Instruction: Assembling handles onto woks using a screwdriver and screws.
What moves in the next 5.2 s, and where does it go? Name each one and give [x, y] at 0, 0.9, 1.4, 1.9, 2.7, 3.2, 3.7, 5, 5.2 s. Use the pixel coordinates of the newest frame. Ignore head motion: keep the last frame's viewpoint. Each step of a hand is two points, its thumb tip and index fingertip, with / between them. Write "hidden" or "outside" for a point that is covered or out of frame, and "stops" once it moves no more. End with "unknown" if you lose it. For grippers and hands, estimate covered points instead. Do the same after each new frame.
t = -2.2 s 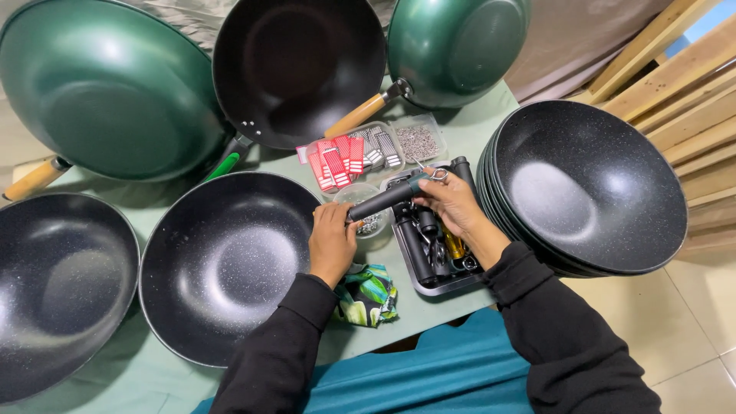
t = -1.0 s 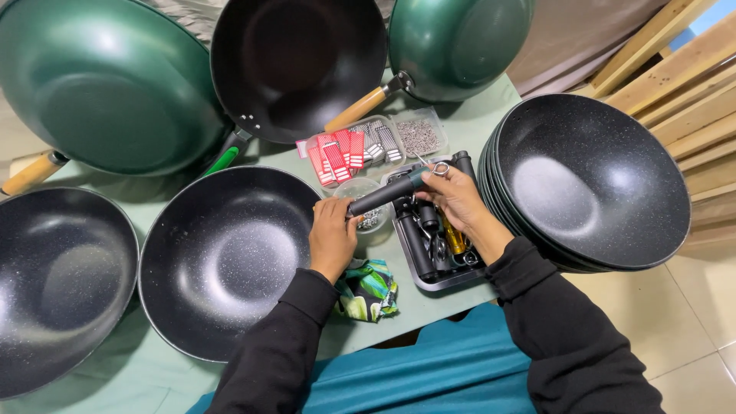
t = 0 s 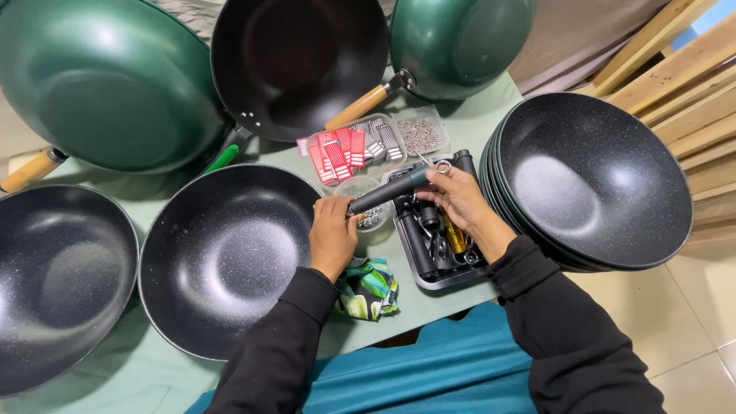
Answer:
left hand: [360, 217]/[351, 202] [361, 216]/[351, 201] [389, 214]/[370, 183] [422, 191]/[414, 168] stops
right hand: [427, 172]/[426, 170] [425, 171]/[425, 179] [423, 169]/[425, 180] [426, 164]/[426, 176] [443, 164]/[438, 164] [446, 161]/[448, 160] [451, 159]/[452, 157] [443, 163]/[446, 160] [449, 159]/[451, 157]

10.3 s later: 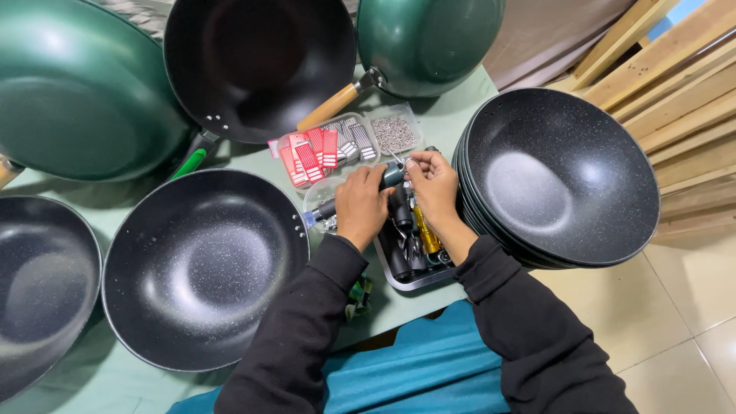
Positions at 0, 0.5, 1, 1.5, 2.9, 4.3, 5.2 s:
left hand: [392, 189]/[383, 168] [392, 189]/[383, 168] [392, 189]/[383, 169] [392, 189]/[384, 168] [392, 189]/[383, 169] [392, 193]/[385, 169] [333, 223]/[324, 204]

